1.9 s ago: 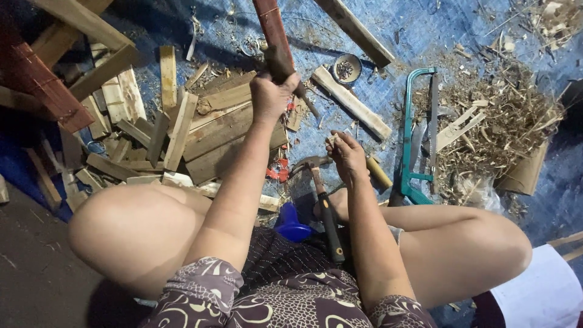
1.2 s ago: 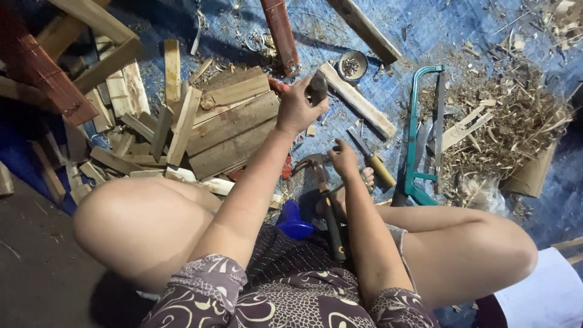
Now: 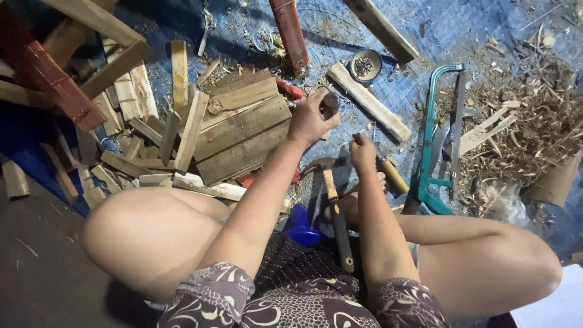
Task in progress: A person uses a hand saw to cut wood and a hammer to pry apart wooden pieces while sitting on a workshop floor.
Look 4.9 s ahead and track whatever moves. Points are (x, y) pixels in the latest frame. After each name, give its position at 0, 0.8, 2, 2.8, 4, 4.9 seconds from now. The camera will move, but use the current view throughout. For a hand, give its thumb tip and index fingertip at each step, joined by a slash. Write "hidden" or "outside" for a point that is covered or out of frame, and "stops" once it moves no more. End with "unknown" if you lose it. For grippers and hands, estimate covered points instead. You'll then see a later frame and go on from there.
chisel with dark handle: (328, 107) (337, 121) (341, 121) (345, 98) (327, 79) (336, 105)
claw hammer with black grip: (335, 206) (335, 200) (449, 207) (339, 206) (325, 196) (325, 196)
left hand: (342, 114)/(331, 101) (344, 130)/(339, 117) (344, 130)/(342, 119) (353, 103)/(350, 91) (341, 84)/(336, 67) (344, 108)/(341, 98)
right hand: (351, 143)/(353, 135) (325, 200)/(340, 179) (417, 207)/(432, 188) (330, 197)/(333, 175) (325, 139)/(323, 132) (340, 141)/(343, 133)

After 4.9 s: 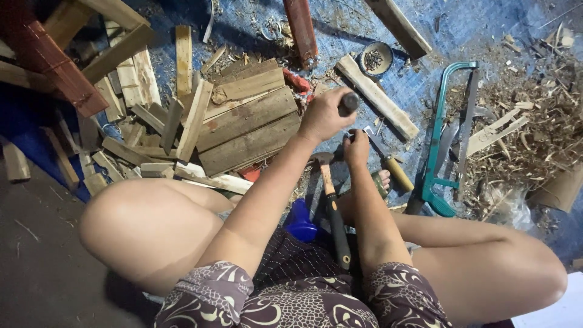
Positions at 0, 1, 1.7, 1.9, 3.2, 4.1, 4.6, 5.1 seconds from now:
chisel with dark handle: (347, 106) (351, 118) (351, 117) (349, 119) (353, 122) (343, 68) (302, 44) (277, 72)
claw hammer with black grip: (332, 200) (333, 200) (389, 203) (443, 220) (384, 210) (349, 198) (331, 201) (332, 203)
left hand: (355, 110)/(352, 98) (352, 126)/(355, 111) (351, 126)/(353, 113) (348, 130)/(350, 116) (351, 133)/(356, 118) (359, 82)/(342, 70) (320, 49)/(306, 31) (286, 94)/(276, 77)
right hand: (347, 140)/(350, 132) (319, 183)/(328, 177) (389, 167)/(385, 164) (445, 176)/(430, 180) (378, 178)/(368, 177) (341, 171)/(347, 155) (324, 185)/(326, 161) (321, 186)/(327, 162)

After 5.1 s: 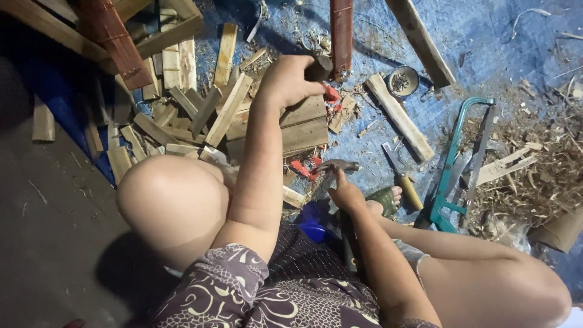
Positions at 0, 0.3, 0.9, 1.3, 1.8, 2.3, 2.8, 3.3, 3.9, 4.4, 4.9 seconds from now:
chisel with dark handle: (318, 70) (324, 73) (313, 67) (320, 65) (328, 82) (330, 94) (327, 85) (323, 88) (305, 68) (327, 82) (345, 108)
short flat wood block: (343, 114) (343, 114) (343, 114) (343, 114) (343, 114) (346, 113) (353, 116) (353, 116) (353, 116) (351, 120) (355, 139)
left hand: (323, 91)/(316, 75) (324, 95)/(321, 78) (319, 78)/(318, 65) (328, 73)/(330, 64) (330, 70)/(339, 63) (332, 75)/(339, 68) (333, 78)/(336, 70) (326, 97)/(321, 89) (313, 84)/(305, 59) (339, 90)/(330, 81) (356, 116)/(348, 104)
right hand: (332, 190)/(341, 168) (331, 191)/(340, 168) (332, 189)/(341, 168) (336, 181)/(342, 168) (333, 138)/(327, 119) (341, 138)/(340, 131) (373, 142)/(385, 131) (351, 153)/(355, 145) (358, 147)/(362, 143) (352, 145)/(350, 141) (361, 145)/(364, 135)

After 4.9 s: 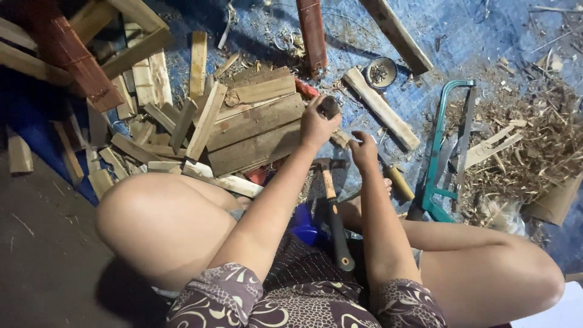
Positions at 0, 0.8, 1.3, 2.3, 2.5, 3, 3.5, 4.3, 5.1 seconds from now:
chisel with dark handle: (328, 109) (355, 117) (351, 118) (354, 105) (356, 110) (353, 118) (354, 118) (348, 118) (348, 110)
claw hammer with black grip: (332, 204) (332, 204) (332, 204) (388, 192) (427, 172) (383, 173) (390, 177) (373, 176) (394, 178)
left hand: (339, 116)/(331, 105) (353, 130)/(360, 109) (350, 131)/(357, 108) (354, 119)/(356, 99) (357, 121)/(359, 102) (353, 132)/(358, 113) (353, 131)/(358, 112) (349, 131)/(354, 113) (349, 120)/(348, 104)
right hand: (349, 143)/(352, 133) (348, 126)/(348, 119) (341, 129)/(344, 123) (385, 183)/(382, 172) (430, 165)/(422, 164) (388, 161)/(375, 168) (389, 165)/(378, 176) (377, 157)/(365, 149) (401, 154)/(392, 161)

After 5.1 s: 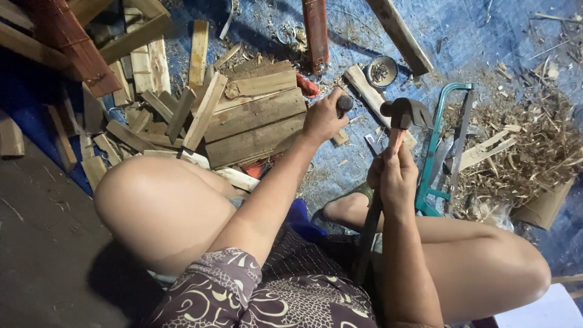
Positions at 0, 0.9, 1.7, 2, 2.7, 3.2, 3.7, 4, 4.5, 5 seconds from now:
chisel with dark handle: (343, 106) (343, 110) (342, 106) (343, 108) (341, 112) (340, 109) (341, 108) (343, 115) (345, 118) (341, 116)
claw hammer with black grip: (386, 171) (384, 170) (385, 170) (401, 167) (414, 181) (378, 163) (387, 167) (397, 174) (381, 174) (368, 167)
left hand: (344, 116)/(343, 100) (341, 122)/(348, 105) (339, 116)/(347, 100) (340, 119)/(349, 99) (342, 123)/(346, 101) (342, 120)/(344, 98) (343, 118)/(339, 103) (347, 124)/(339, 111) stops
right hand: (394, 150)/(384, 156) (392, 149)/(384, 153) (389, 149)/(382, 156) (404, 153)/(390, 154) (400, 176)/(408, 152) (383, 148)/(373, 131) (394, 148)/(389, 124) (403, 171)/(390, 139) (381, 159)/(369, 150) (379, 137)/(362, 131)

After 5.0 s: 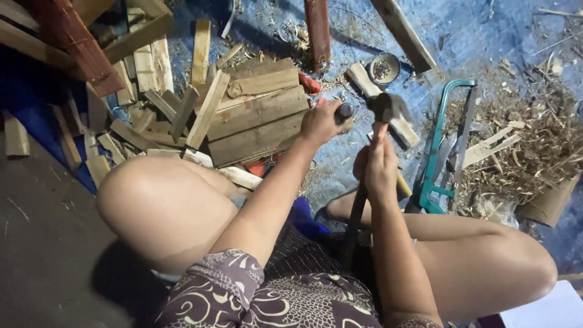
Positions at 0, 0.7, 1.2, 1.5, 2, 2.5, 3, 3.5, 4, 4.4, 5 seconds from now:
chisel with dark handle: (343, 113) (297, 101) (332, 97) (330, 106) (330, 105) (329, 106) (335, 101) (338, 106) (339, 107) (337, 108) (335, 101)
claw hammer with black grip: (371, 164) (341, 167) (341, 167) (341, 166) (342, 166) (355, 154) (356, 154) (357, 161) (356, 162) (361, 164) (347, 171)
left hand: (349, 124)/(339, 113) (309, 107)/(303, 106) (343, 104)/(339, 86) (339, 113)/(336, 96) (337, 115)/(336, 99) (336, 117)/(335, 97) (335, 99)/(339, 96) (345, 117)/(343, 99) (342, 116)/(340, 102) (342, 120)/(340, 104) (342, 113)/(339, 97)
right hand: (381, 134)/(364, 128) (341, 142)/(338, 144) (341, 140)/(336, 143) (342, 140)/(336, 142) (342, 139)/(336, 144) (362, 124)/(352, 127) (354, 134)/(351, 124) (358, 141)/(347, 135) (352, 145)/(348, 143) (369, 129)/(354, 142) (353, 141)/(344, 145)

